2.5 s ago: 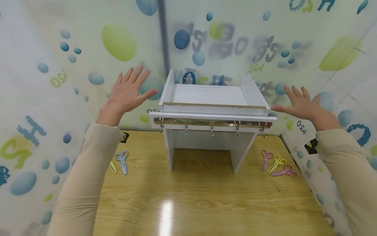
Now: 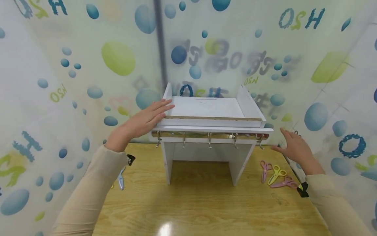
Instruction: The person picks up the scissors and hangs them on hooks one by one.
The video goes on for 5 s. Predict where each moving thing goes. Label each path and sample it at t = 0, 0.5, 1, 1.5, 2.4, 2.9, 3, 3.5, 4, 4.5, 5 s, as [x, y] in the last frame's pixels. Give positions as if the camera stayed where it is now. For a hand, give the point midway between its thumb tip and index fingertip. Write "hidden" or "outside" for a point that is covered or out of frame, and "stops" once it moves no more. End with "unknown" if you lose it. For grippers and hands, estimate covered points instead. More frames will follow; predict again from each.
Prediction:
pink scissors: [285, 183] [285, 183] [285, 183] [285, 183] [283, 182] [283, 182] [285, 182] [289, 181] [290, 180] [290, 174] [290, 166]
right hand: [273, 139] [273, 149] [280, 162] [284, 175] [281, 186] [282, 184] [282, 185] [286, 189] [286, 188] [286, 180] [288, 171]

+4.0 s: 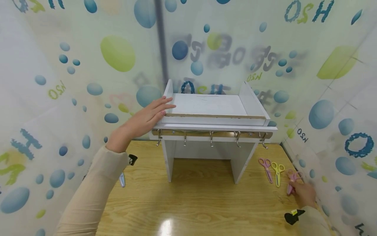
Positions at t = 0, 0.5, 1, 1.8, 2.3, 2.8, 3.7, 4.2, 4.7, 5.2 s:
pink scissors: [293, 180] [294, 174] [293, 166] [294, 152] [295, 142] [296, 137] [290, 140] [275, 150] [264, 154] [261, 156]
right hand: [288, 187] [289, 179] [291, 170] [289, 158] [291, 148] [292, 143] [284, 148] [271, 157] [262, 163] [260, 165]

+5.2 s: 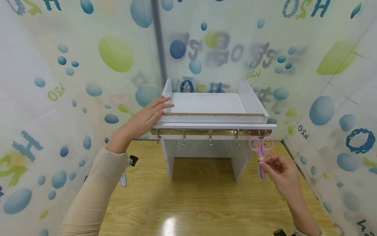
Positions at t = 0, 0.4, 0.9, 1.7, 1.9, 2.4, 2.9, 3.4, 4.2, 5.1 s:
right hand: [259, 163] [258, 162] [257, 161] [255, 161] [256, 163] [260, 165] [267, 161] [275, 164] [280, 176] [277, 179]

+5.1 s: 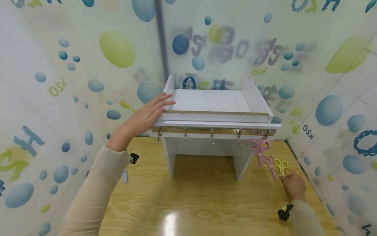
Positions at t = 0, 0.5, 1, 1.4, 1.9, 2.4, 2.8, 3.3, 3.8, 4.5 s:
yellow scissors: [282, 168] [284, 170] [289, 160] [294, 149] [295, 136] [282, 142] [261, 150] [243, 156] [238, 156] [236, 153]

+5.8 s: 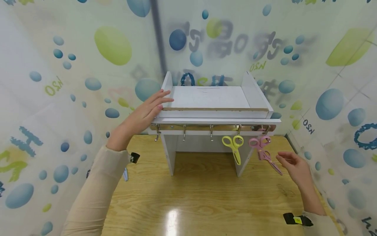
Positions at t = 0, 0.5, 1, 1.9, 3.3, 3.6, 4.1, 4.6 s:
pink scissors: [269, 161] [269, 161] [270, 161] [277, 158] [292, 131] [264, 141] [215, 149] [209, 151]
right hand: [275, 154] [276, 159] [275, 169] [276, 167] [287, 151] [260, 159] [221, 165] [214, 169]

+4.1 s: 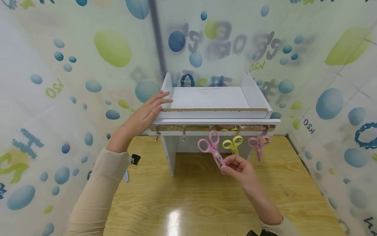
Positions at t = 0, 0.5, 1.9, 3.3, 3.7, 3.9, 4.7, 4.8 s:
right hand: [220, 166] [214, 170] [217, 171] [257, 114] stops

